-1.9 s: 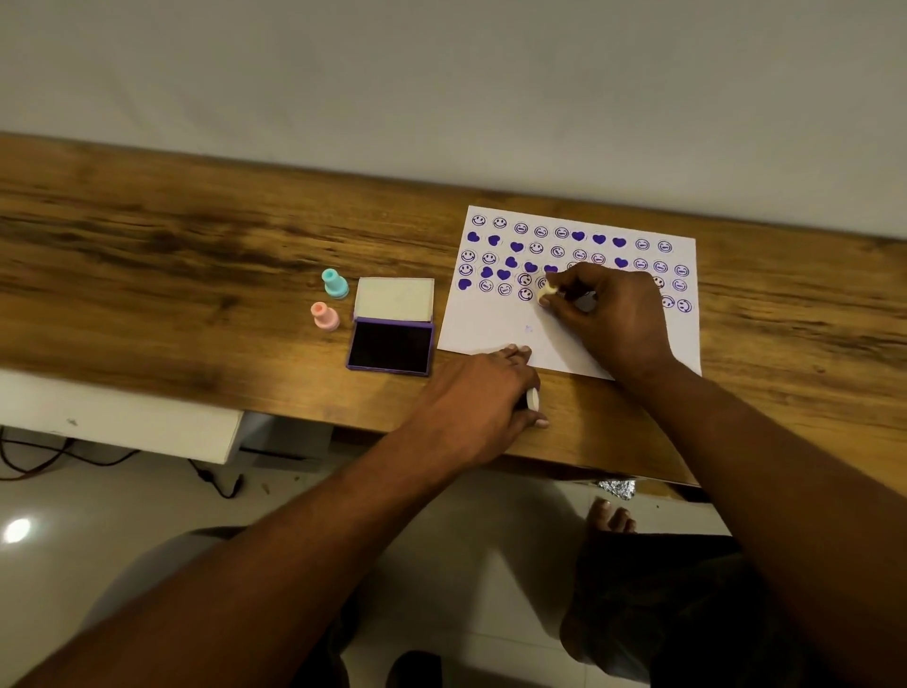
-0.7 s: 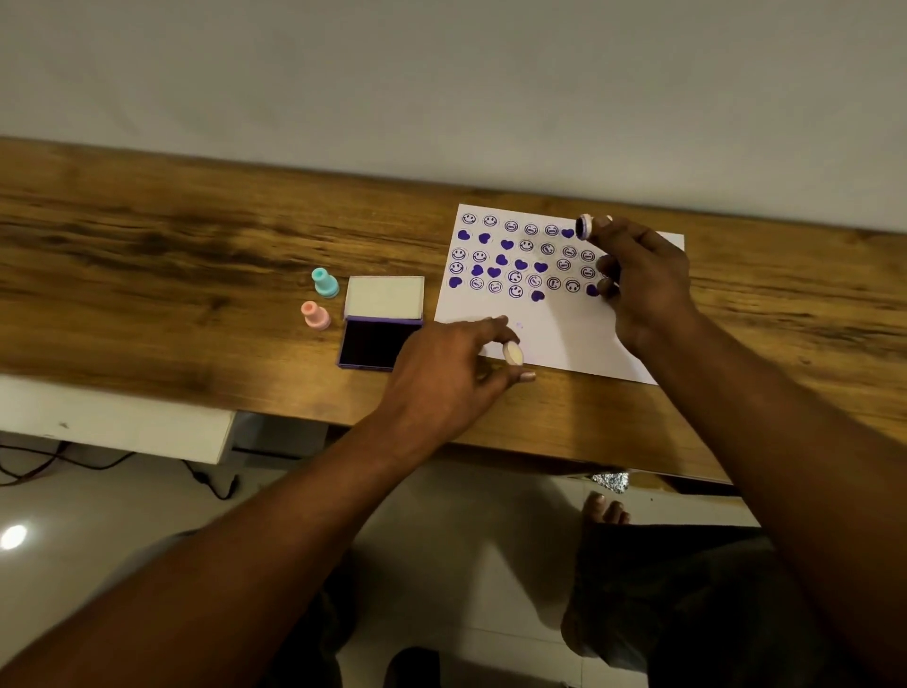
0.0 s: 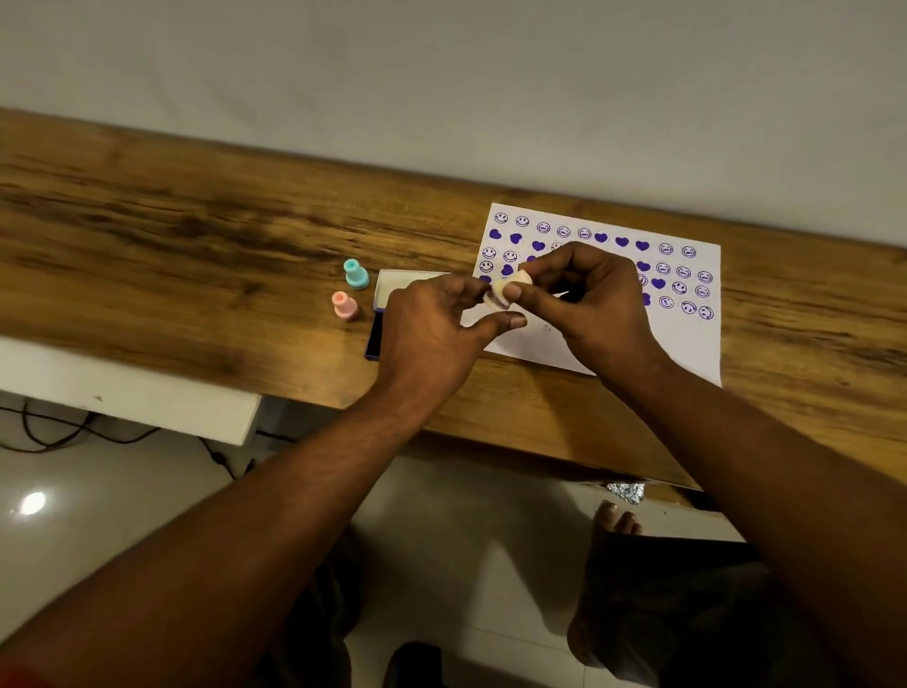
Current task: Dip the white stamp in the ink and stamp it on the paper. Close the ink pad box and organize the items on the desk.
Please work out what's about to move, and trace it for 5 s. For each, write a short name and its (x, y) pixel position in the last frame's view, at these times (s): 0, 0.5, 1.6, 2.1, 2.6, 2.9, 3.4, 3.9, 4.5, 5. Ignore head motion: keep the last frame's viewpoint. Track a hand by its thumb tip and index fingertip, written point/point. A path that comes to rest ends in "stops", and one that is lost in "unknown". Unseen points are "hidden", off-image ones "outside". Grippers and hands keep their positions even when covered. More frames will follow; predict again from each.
white stamp: (514, 285) (504, 291) (339, 329) (325, 342) stops
purple ink pad box with white lid: (385, 305) (385, 305) (385, 305) (385, 305) (385, 305) (334, 325) (315, 322) (309, 341) (300, 343) (285, 352)
left hand: (520, 307)/(485, 280) (510, 310)/(478, 278) (254, 290)/(246, 282) (254, 295)/(244, 293) (421, 416)/(405, 391) (441, 457)/(418, 373) (445, 444)/(416, 367) (447, 439)/(414, 391) (441, 445)/(419, 404) (440, 444)/(420, 403)
right hand: (512, 285)/(521, 272) (502, 292)/(509, 278) (335, 330)/(343, 305) (315, 343)/(327, 319) (415, 275)/(435, 237) (425, 290)/(429, 253) (428, 285)/(431, 253) (406, 349)/(412, 333) (403, 354)/(412, 329) (403, 366)/(412, 334)

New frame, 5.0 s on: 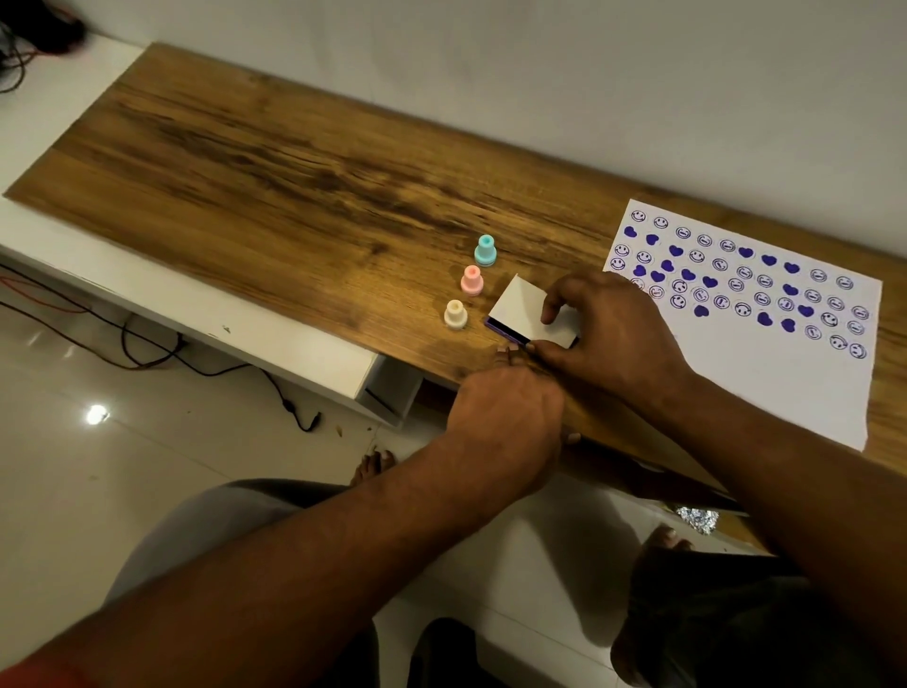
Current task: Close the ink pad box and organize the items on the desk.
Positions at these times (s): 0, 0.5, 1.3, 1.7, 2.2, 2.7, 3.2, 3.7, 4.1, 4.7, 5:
purple ink pad box with white lid: (531, 316) (533, 320) (534, 318) (533, 319) (543, 318) (544, 317) (539, 308) (534, 303) (550, 237) (550, 196) (553, 196)
left hand: (561, 436)/(539, 391) (567, 435)/(540, 391) (548, 398)/(528, 325) (541, 401)/(522, 317) (552, 400)/(524, 330) (555, 411)/(531, 327) (589, 425)/(553, 356) (601, 435)/(570, 384) (594, 405)/(565, 353) (483, 245)/(463, 222) (485, 248)/(463, 225)
right hand: (529, 350)/(544, 320) (525, 355)/(538, 322) (532, 342)/(532, 291) (527, 343)/(523, 294) (547, 345)/(527, 282) (570, 328)/(576, 283) (557, 300)/(549, 278) (514, 349)/(540, 269) (547, 288)/(558, 227) (554, 255)/(567, 195) (551, 257)/(570, 182)

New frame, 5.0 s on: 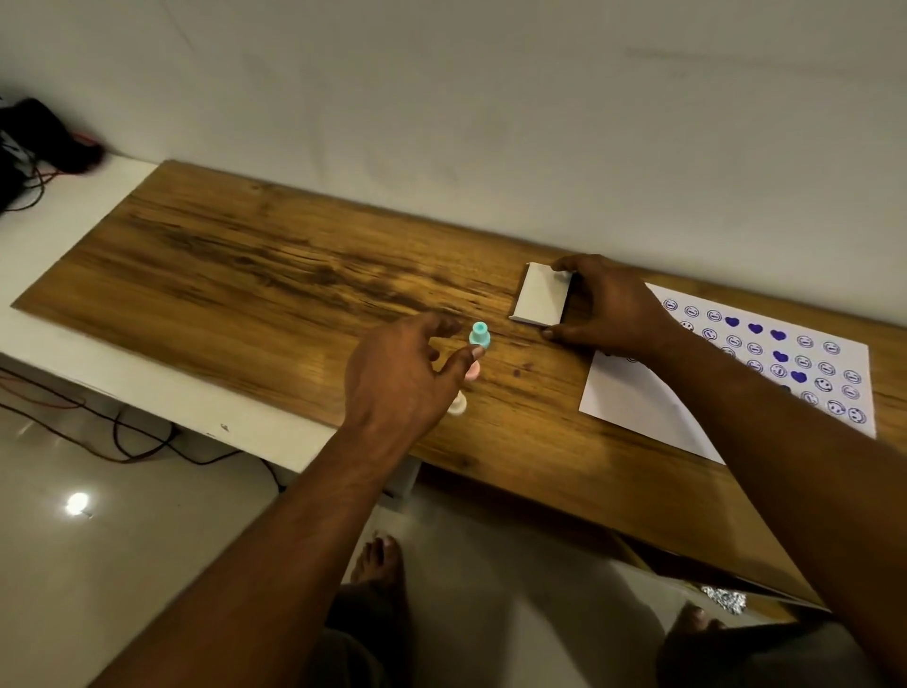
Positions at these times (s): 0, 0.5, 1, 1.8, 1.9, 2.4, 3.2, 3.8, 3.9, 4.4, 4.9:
white stamp: (458, 403) (458, 403) (458, 403) (458, 403) (458, 403) (458, 403) (455, 389) (461, 363) (462, 363) (463, 363) (476, 315)
teal stamp: (479, 336) (479, 336) (479, 336) (498, 260) (505, 260) stops
pink stamp: (472, 370) (472, 370) (472, 370) (472, 370) (472, 370) (472, 370) (482, 298) (494, 281) stops
left hand: (480, 340)/(458, 318) (473, 344)/(452, 318) (446, 364)/(434, 341) (453, 354)/(433, 334) (456, 354)/(435, 333) (439, 356)/(432, 332) (464, 406)/(452, 381) (468, 374)/(457, 350) (468, 373)/(457, 349) (468, 373)/(457, 349) (482, 319)/(464, 308)
right hand: (544, 340)/(554, 268) (544, 338)/(558, 263) (491, 331)/(477, 288) (493, 268)/(499, 246) (499, 264)/(510, 244) (508, 257)/(507, 208) (476, 293)/(480, 281) (488, 282)/(500, 265) (490, 282)/(500, 265) (488, 273)/(503, 248) (614, 385)/(615, 373)

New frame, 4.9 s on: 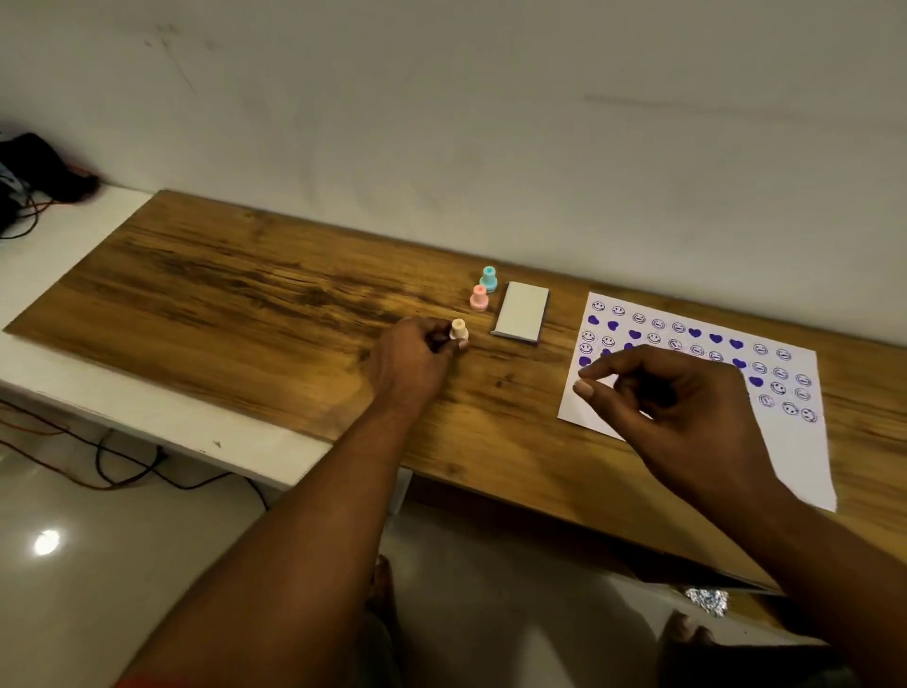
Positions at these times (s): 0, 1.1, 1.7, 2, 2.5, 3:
white stamp: (459, 331) (475, 318) stops
left hand: (465, 334)/(448, 324) (479, 324)/(461, 309) (518, 324)/(498, 278) (628, 457)/(617, 403) (627, 457)/(611, 406) (633, 458)/(611, 412)
right hand: (582, 386)/(582, 375) (670, 377)/(707, 334) (703, 406)/(773, 358) (740, 462)/(826, 414) (740, 463)/(814, 408) (743, 464)/(814, 409)

